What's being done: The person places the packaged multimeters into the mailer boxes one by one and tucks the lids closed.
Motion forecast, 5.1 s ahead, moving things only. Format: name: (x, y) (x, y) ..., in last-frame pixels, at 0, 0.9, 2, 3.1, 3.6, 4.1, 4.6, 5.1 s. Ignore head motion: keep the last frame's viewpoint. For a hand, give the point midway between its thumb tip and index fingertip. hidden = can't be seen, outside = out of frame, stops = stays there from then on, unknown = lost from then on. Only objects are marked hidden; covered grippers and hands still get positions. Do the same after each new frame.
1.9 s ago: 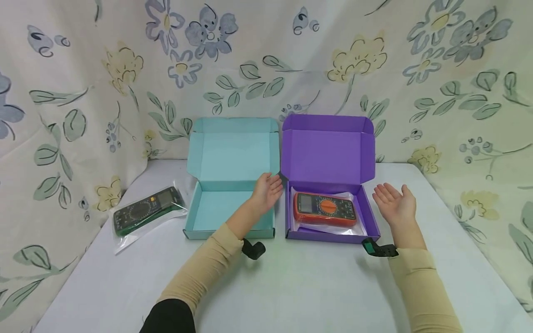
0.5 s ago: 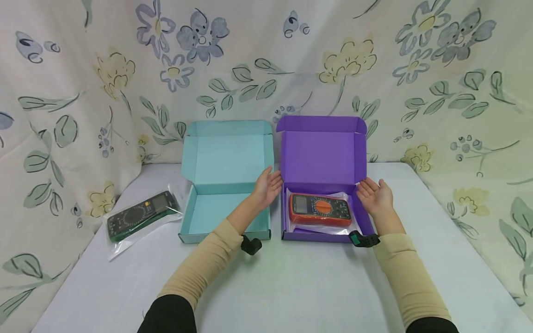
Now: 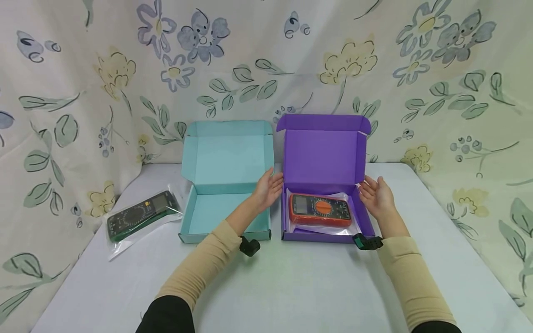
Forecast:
purple mailer box: (325, 190) (327, 191) (328, 194) (330, 202) (328, 208) stops
right hand: (374, 178) (378, 174) (388, 168) (390, 183) (383, 202) unknown

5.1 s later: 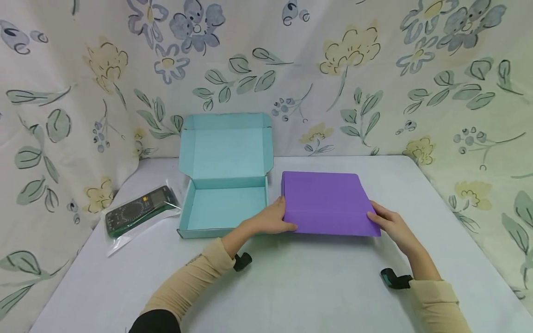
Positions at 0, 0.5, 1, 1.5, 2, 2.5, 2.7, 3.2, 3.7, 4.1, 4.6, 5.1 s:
left hand: (290, 211) (291, 217) (289, 209) (290, 209) (290, 214) (290, 221) (291, 224) (291, 226) (290, 223) (286, 218) stops
right hand: (369, 207) (371, 213) (379, 222) (379, 223) (377, 223) (373, 221) (373, 221) (373, 222) (373, 221) (373, 215) stops

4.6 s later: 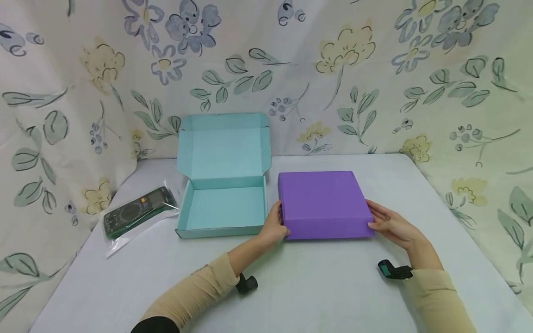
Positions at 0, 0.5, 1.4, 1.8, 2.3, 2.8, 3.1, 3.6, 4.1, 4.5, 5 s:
left hand: (283, 218) (282, 217) (282, 217) (284, 215) (286, 212) (283, 206) (279, 203) (268, 193) (255, 191) (247, 192) (233, 191)
right hand: (368, 214) (367, 215) (364, 213) (365, 208) (367, 205) (370, 193) (353, 192) (316, 194) (285, 195) (270, 199) (265, 204)

